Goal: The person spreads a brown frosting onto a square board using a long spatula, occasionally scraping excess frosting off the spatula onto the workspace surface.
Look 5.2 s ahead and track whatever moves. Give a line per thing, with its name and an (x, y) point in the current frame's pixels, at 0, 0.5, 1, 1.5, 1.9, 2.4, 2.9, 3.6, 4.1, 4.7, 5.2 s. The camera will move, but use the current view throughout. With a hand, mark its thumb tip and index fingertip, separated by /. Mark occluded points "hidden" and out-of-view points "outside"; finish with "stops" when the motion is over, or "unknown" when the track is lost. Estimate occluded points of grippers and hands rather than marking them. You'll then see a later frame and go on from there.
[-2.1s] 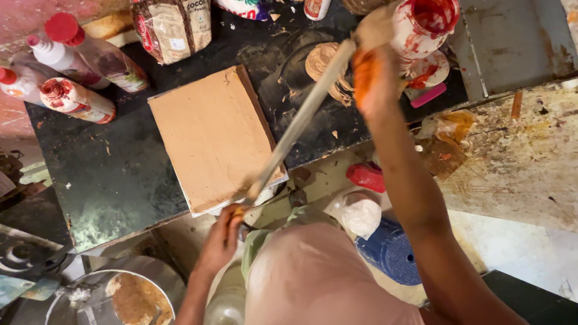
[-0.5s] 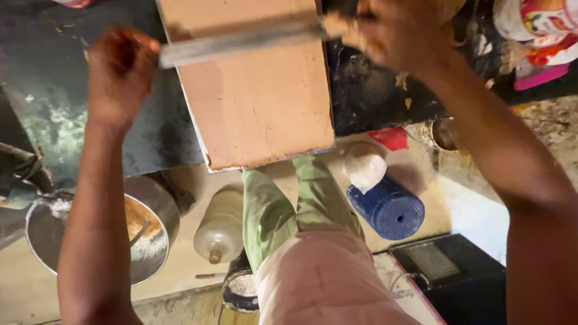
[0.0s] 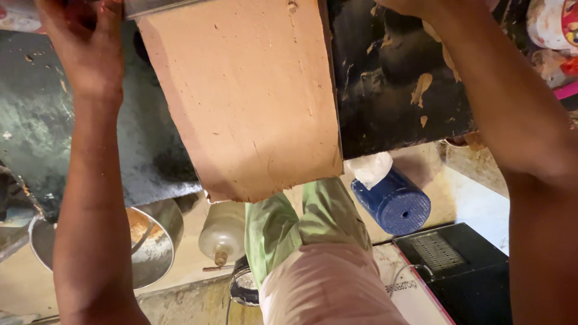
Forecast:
long metal spatula with wooden handle: (172, 3) (288, 2) (299, 87) (303, 149) (311, 176) (313, 194) (445, 86) (442, 120) (284, 88) (402, 105) (355, 128)
left hand: (113, 11)/outside (131, 33)/(87, 8) (173, 100)/(139, 92) (193, 166)/(164, 158) (209, 191)/(181, 183) (180, 218)/(161, 197) (380, 183)/(375, 167) (330, 201)/(326, 179) (277, 195)/(269, 180) (342, 220)/(340, 193) (168, 154)/(189, 134)

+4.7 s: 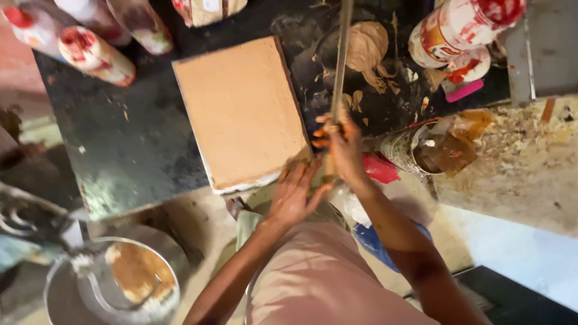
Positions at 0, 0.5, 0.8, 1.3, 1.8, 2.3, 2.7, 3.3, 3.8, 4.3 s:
long metal spatula with wooden handle: (339, 90) (315, 114) (310, 107) (308, 107) (305, 126) (332, 186) (374, 163) (373, 107) (296, 121) (282, 108)
left hand: (324, 188)/(315, 162) (188, 174)/(204, 168) (193, 171)/(210, 165) (197, 167)/(212, 163) (196, 168)/(208, 162) (190, 169)/(202, 161) (246, 180)/(246, 162) (326, 175)/(322, 170) (286, 192)/(287, 198) (263, 196)/(268, 194)
right hand: (325, 121)/(320, 115) (330, 142)/(321, 119) (323, 129)/(313, 108) (317, 130)/(309, 105) (315, 148)/(308, 121) (342, 228)/(340, 210) (367, 186)/(364, 178) (423, 64)/(427, 54) (390, 89)/(392, 75) (290, 153)/(285, 141)

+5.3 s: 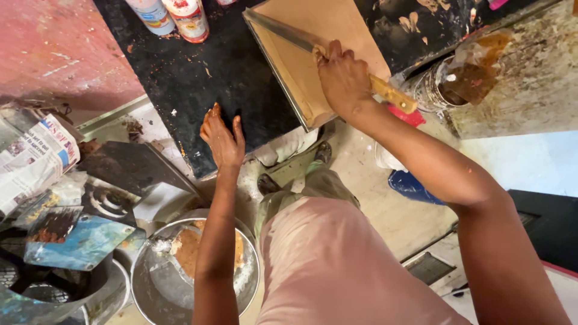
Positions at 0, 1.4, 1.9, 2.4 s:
long metal spatula with wooden handle: (325, 52) (457, 17) (453, 34) (394, 31)
left hand: (238, 118)/(216, 105) (405, 115)/(403, 107) (403, 114)/(396, 122) (386, 119)/(384, 128)
right hand: (327, 69)/(328, 60) (444, 65)/(443, 61) outside (452, 13)/outside

